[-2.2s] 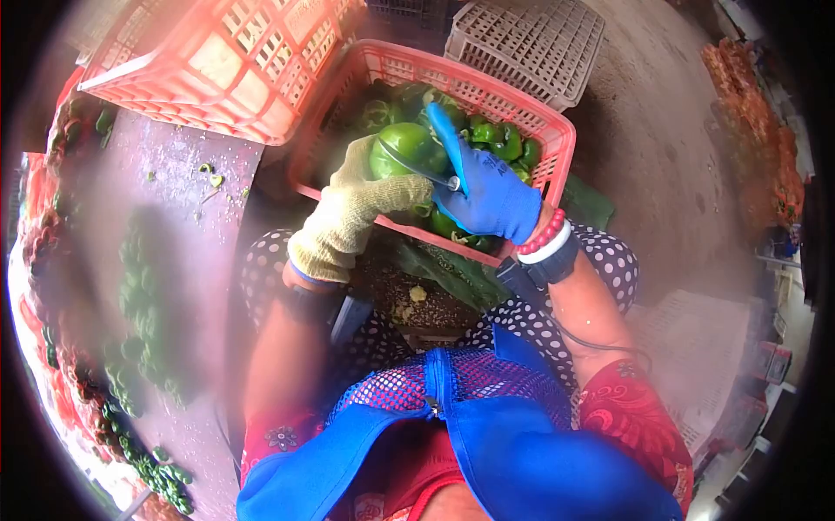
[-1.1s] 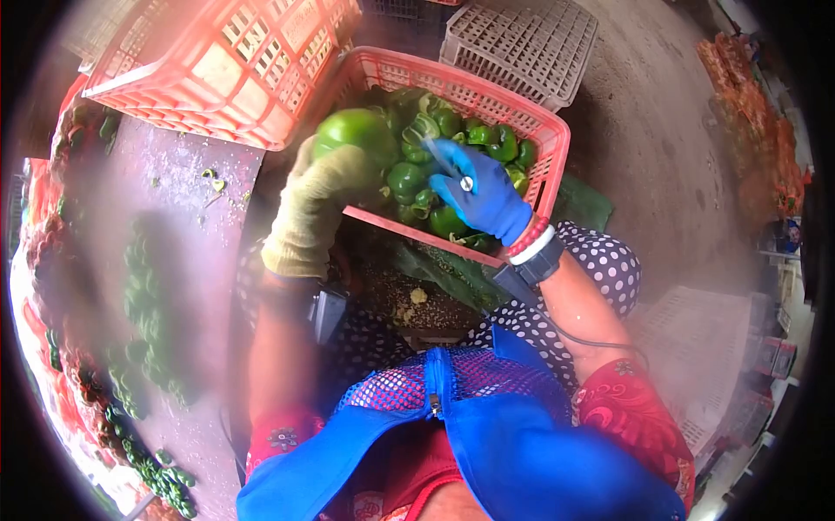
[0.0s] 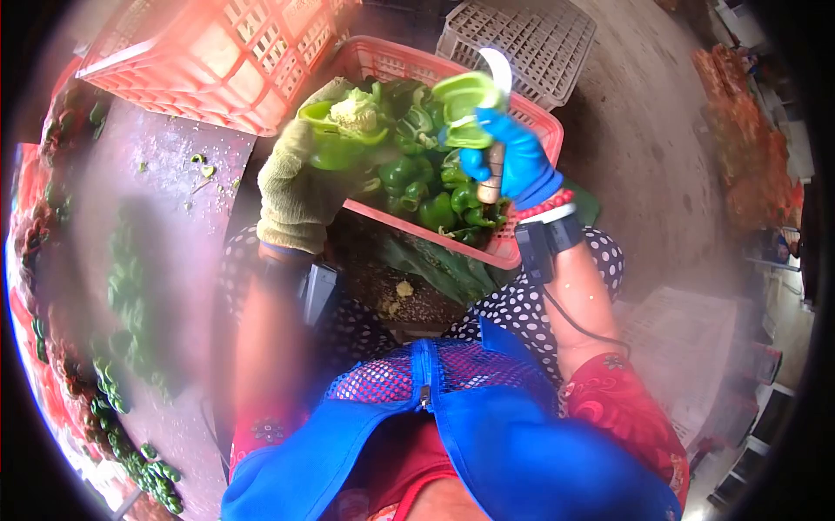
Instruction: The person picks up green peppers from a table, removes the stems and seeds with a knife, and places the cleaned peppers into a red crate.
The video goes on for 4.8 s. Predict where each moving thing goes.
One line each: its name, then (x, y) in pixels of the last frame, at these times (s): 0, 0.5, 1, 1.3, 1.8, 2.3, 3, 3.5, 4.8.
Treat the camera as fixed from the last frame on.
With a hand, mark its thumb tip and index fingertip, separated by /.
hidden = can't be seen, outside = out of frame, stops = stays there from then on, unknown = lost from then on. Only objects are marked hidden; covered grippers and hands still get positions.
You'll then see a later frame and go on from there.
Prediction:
curved knife with wooden handle: (497, 124) (447, 132) (441, 157) (440, 151) (452, 140) (420, 148) (390, 156) (398, 172) (444, 140)
green bell pepper: (346, 130) (410, 128) (407, 162) (408, 167) (421, 132) hidden hidden hidden hidden
green bell pepper: hidden hidden hidden hidden hidden hidden hidden (177, 211) (390, 144)
left hand: (287, 121)/(351, 89) (422, 136)/(397, 79) (407, 149)/(389, 165) (405, 156)/(394, 168) (329, 125)/(346, 119) (141, 386)/(154, 397) (136, 294)/(121, 305) (158, 232)/(119, 246) (396, 162)/(396, 142)
right hand: (477, 106)/(444, 108) (415, 139)/(415, 117) (408, 192)/(407, 134) (411, 181)/(398, 147) (456, 122)/(426, 112) (425, 160)/(434, 145) (384, 188)/(392, 173) (381, 189)/(387, 177) (409, 145)/(400, 117)

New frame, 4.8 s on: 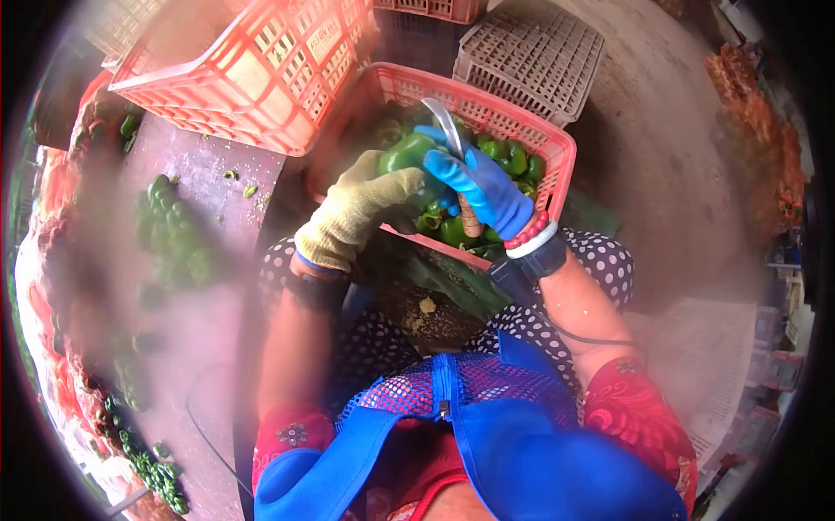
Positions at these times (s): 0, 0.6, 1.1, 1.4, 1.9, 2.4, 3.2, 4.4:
curved knife with wooden handle: (458, 156) (434, 160) (465, 164) (460, 149) (461, 218) (449, 171) (456, 167) (457, 161)
green bell pepper: (410, 162) (405, 146) (387, 144) (414, 158) (385, 153) (413, 131) (423, 175) hidden
left hand: (415, 176)/(416, 160) (425, 164)/(389, 139) (390, 160)/(392, 137) (421, 174)/(408, 143) (364, 148)/(400, 122) (403, 129)/(400, 104) (427, 161)/(417, 147) (236, 236)/(200, 228)
right hand: (426, 161)/(418, 137) (437, 183)/(451, 123) (432, 178)/(440, 125) (419, 168)/(429, 113) (480, 112)/(426, 131) (421, 150)/(416, 140) (420, 186)/(414, 144) (430, 164)/(430, 157)

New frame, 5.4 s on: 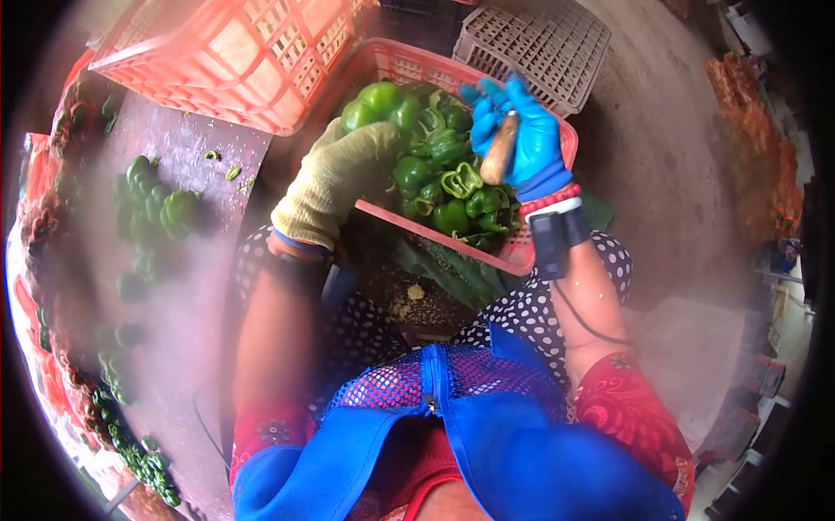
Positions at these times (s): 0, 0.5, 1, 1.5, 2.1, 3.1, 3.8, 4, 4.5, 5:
curved knife with wooden handle: (501, 141) (432, 143) (424, 130) (463, 135) (477, 131) (459, 140) (452, 145) (465, 139) (477, 153) (462, 139)
green bell pepper: (380, 112) (386, 114) (410, 126) (416, 145) (368, 130) (416, 146) (404, 169) (410, 155) (343, 123) (414, 161)
left hand: (388, 126)/(392, 111) (411, 130)/(414, 113) (428, 147)/(399, 134) (420, 170)/(401, 131) (329, 110)/(379, 89) (429, 158)/(414, 145) (361, 120)/(397, 130) (360, 126)/(377, 114) (355, 123)/(344, 114) (426, 177)/(412, 139)
right hand: (498, 86)/(476, 84) (430, 162)/(441, 104) (431, 169)/(460, 113) (428, 158)/(427, 109) (486, 110)/(424, 108) (422, 176)/(425, 120) (426, 173)/(401, 151) (434, 173)/(414, 140) (447, 179)/(447, 157) (426, 146)/(429, 146)

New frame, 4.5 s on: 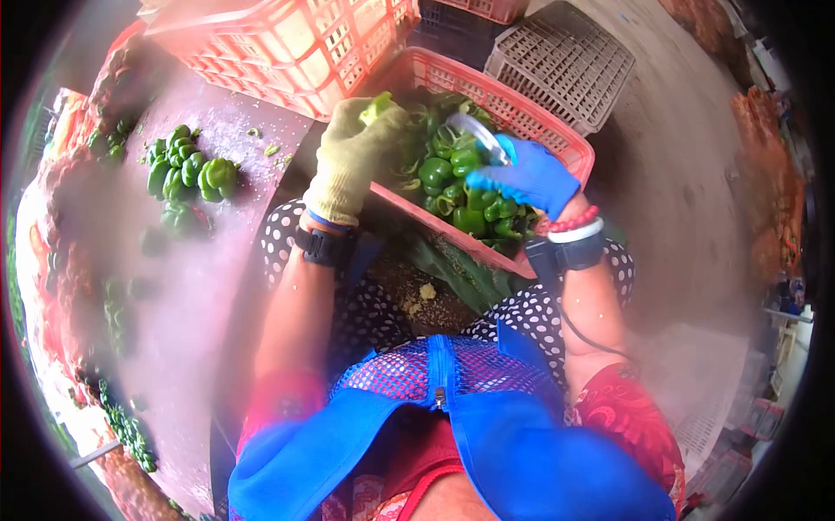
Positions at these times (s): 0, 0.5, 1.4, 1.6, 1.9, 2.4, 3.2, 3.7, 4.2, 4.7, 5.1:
curved knife with wooden handle: (496, 150) (483, 134) (470, 136) (479, 137) (463, 140) (469, 133) (501, 159) (474, 157) (446, 138) (476, 132) (442, 123)
green bell pepper: (381, 112) (440, 152) (440, 153) (444, 146) (433, 158) (438, 155) (233, 300) hidden hidden hidden hidden
green bell pepper: (218, 180) (218, 180) (218, 180) (218, 180) (218, 180) (218, 180) (218, 180) (252, 148) (392, 130) (419, 116) (428, 115)
left hand: (393, 111)/(383, 104) (449, 166)/(440, 132) (458, 172)/(437, 109) (455, 164)/(435, 108) (450, 176)/(435, 153) (445, 169)/(430, 151) (220, 254)/(203, 234) (264, 166)/(243, 130) (397, 133)/(415, 130) (429, 135)/(432, 119) (447, 140)/(420, 110)
right hand: (467, 170)/(470, 153) (451, 136)/(454, 139) (438, 160)/(442, 130) (441, 158)/(446, 134) (431, 160)/(433, 147) (442, 135)/(440, 143) (502, 116)/(491, 122) (467, 128)/(455, 134) (412, 156)/(416, 110) (468, 150)/(469, 110) (449, 157)/(472, 99)

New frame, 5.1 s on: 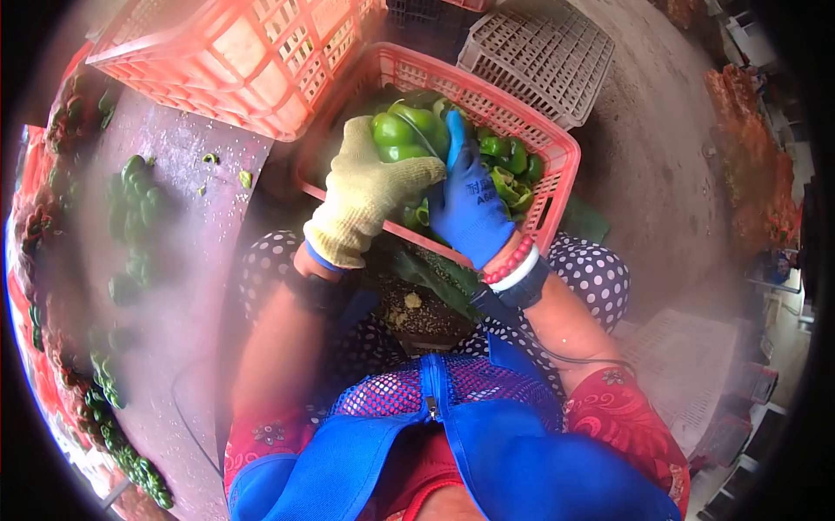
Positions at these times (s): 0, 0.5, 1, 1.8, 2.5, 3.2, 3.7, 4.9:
curved knife with wooden handle: (424, 141) (431, 142) (474, 157) (485, 169) (516, 190) (474, 194) (486, 233) (456, 228)
green bell pepper: (408, 135) (420, 140) (393, 128) (429, 175) (505, 137) (454, 170) (497, 149) hidden
left hand: (434, 167)/(398, 127) (452, 165)/(399, 129) (426, 146)/(391, 112) (423, 186)/(429, 136) (408, 153)/(398, 140) (451, 163)/(443, 162) (352, 122)/(396, 123) (135, 258)/(151, 235)
right hand: (433, 179)/(458, 112) (428, 188)/(467, 120) (444, 178)/(453, 120) (473, 179)/(434, 156) (548, 129)/(485, 115) (482, 140)/(439, 157) (553, 123)/(460, 118) (443, 164)/(410, 144)

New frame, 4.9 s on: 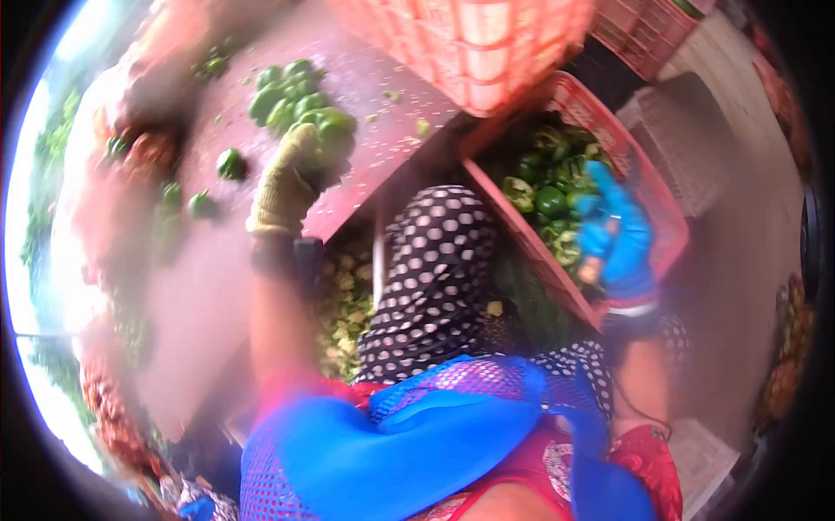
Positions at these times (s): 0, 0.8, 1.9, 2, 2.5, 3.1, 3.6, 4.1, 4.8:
curved knife with wooden handle: (603, 245) (628, 210) (656, 193) (664, 212) (599, 195) (596, 176) (589, 165) (586, 159) (581, 155)
green bell pepper: (327, 135) (599, 182) (584, 168) (578, 152) (591, 159) stops
left hand: (305, 131)/(326, 123) (605, 213)/(600, 177) (573, 145)/(593, 153) (565, 139)/(584, 140) (590, 154)/(594, 143) (607, 192)/(565, 142) (596, 187)/(567, 151) (598, 181)/(560, 148) (604, 179)/(562, 143)
right hand: (616, 191)/(593, 166) (627, 193)/(604, 174) (650, 194)/(638, 161) (695, 183)/(676, 162) (591, 209)/(622, 165) (595, 213)/(624, 177) (568, 217)/(626, 179) (557, 212)/(616, 172) (548, 206)/(575, 176)

